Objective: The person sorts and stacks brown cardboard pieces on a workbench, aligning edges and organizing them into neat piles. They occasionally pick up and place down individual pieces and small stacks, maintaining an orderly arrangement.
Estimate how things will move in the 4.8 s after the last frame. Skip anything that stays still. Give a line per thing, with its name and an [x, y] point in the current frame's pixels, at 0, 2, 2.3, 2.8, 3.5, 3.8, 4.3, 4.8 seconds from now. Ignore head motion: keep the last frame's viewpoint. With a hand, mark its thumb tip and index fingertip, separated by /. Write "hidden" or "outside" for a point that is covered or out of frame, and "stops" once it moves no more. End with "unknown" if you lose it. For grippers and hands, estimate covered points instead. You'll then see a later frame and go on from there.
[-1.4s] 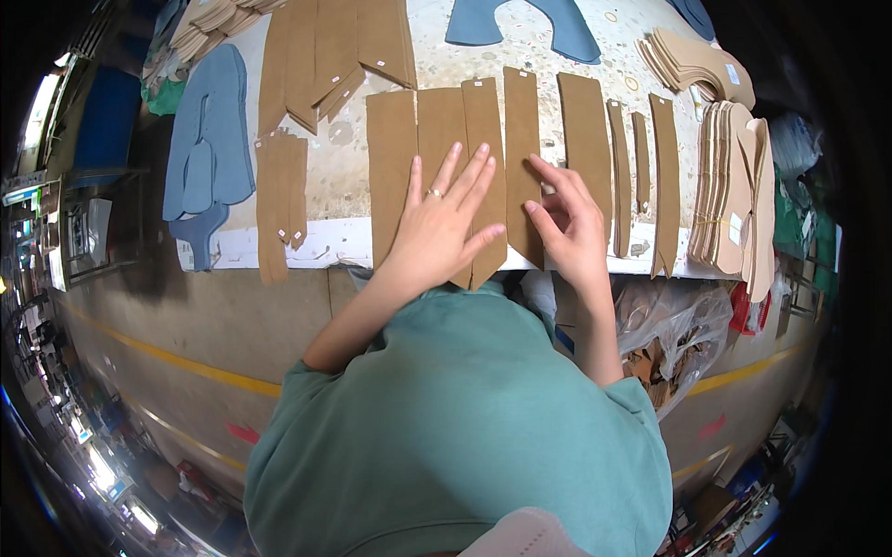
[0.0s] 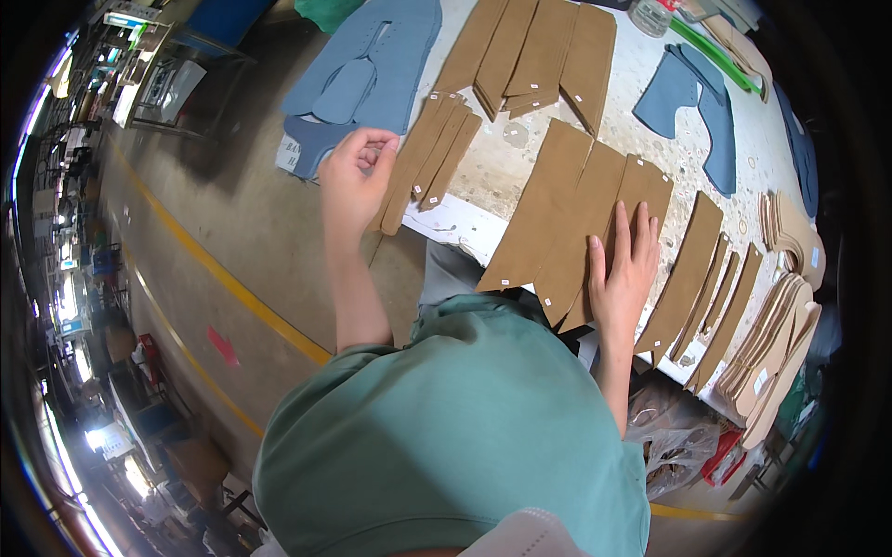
long narrow brown cardboard strip: [406, 164] [564, 244] [569, 231] stops
long narrow brown cardboard strip: hidden hidden hidden hidden [422, 143] [422, 143] [447, 230] [540, 270]
left hand: [392, 143]/[390, 139] [521, 222]/[533, 217] [515, 204]/[518, 196] [432, 153]/[429, 145] [435, 126]/[426, 121] [437, 124]/[429, 120] [449, 227]/[450, 215] [515, 254]/[519, 247]
right hand: [595, 238]/[622, 204] [629, 266]/[635, 275] [640, 258]/[648, 269] [625, 269]/[633, 261] [604, 269]/[617, 256] [604, 268]/[616, 255] [575, 283]/[574, 251] [602, 287]/[605, 269]

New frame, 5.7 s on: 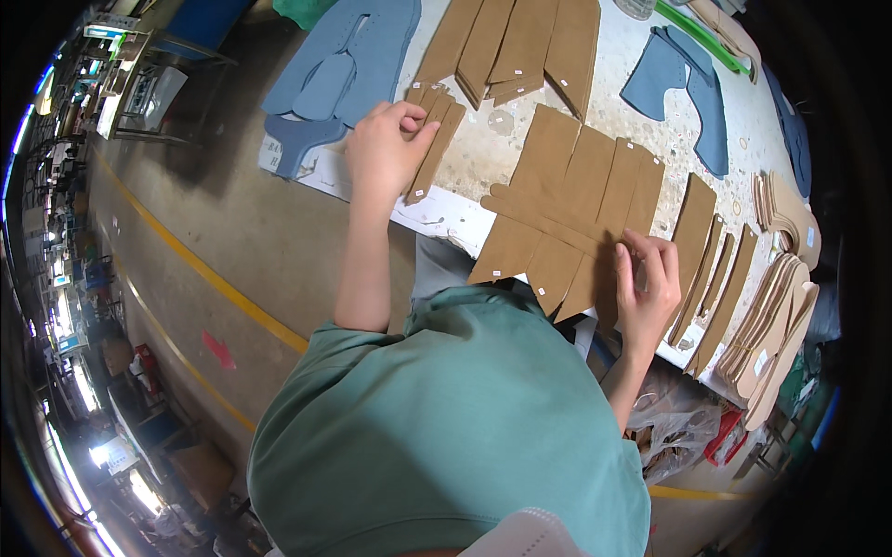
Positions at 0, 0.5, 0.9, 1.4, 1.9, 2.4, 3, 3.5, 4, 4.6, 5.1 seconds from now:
short narrow brown cardboard strip: [421, 134] [467, 188] [534, 257] [544, 246] stops
short narrow brown cardboard strip: hidden hidden hidden hidden [422, 145] [429, 143] [475, 188] [532, 267] [544, 269] [545, 270] [553, 261]
left hand: [428, 124]/[418, 120] [472, 189]/[467, 179] [518, 243]/[517, 238] [431, 137]/[419, 129] [439, 137]/[428, 133] [447, 136]/[434, 126] [470, 203]/[464, 186] [502, 248]/[506, 238] [462, 208]/[466, 197] [497, 254]/[494, 246] [511, 252]/[510, 238]
right hand: [624, 248]/[630, 235] [611, 266]/[610, 254] [577, 276]/[588, 268] [614, 267]/[616, 262] [619, 271]/[622, 267] [617, 274]/[620, 269] [592, 280]/[594, 265] [577, 290]/[581, 277] [642, 299]/[646, 290] [590, 300]/[597, 291] [607, 280]/[610, 267]

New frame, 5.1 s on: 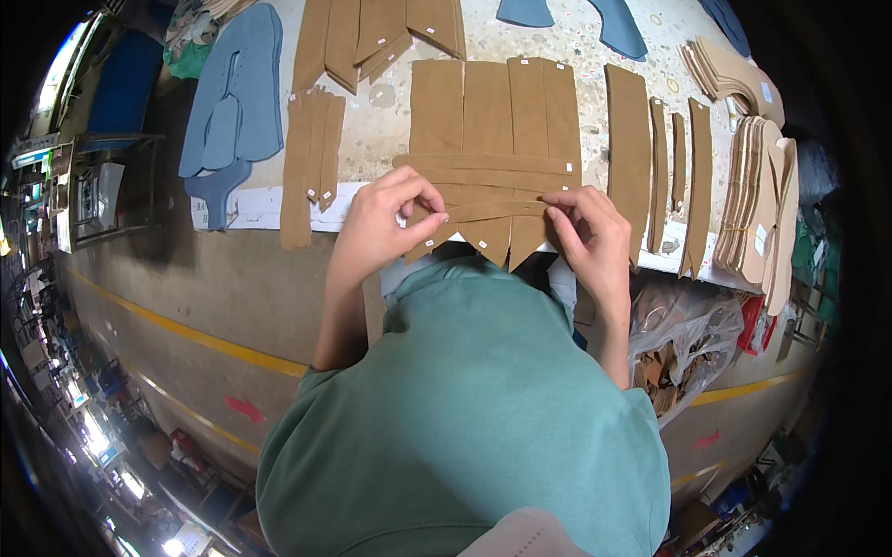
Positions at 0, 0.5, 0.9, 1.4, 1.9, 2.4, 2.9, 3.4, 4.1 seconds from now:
short narrow brown cardboard strip: [486, 195] [486, 201] [473, 199] [503, 201] [717, 185] [675, 163] [681, 157] stops
short narrow brown cardboard strip: [486, 210] [486, 197] [476, 196] [515, 197] [726, 182] [677, 162] [681, 156] stops
left hand: [441, 217]/[435, 204] [431, 190]/[437, 182] [435, 201]/[440, 184] [489, 218]/[497, 192] [420, 146]/[426, 142] [405, 146]/[410, 144] [407, 147]/[412, 145] [418, 165]/[417, 145] [417, 173]/[425, 163]
right hand: [554, 209]/[552, 194] [551, 206]/[545, 195] [518, 211]/[524, 197] [510, 208]/[522, 193] [725, 189]/[722, 170] [675, 138]/[676, 122] [669, 181]/[692, 153] [612, 174]/[611, 161] [567, 190]/[569, 179]

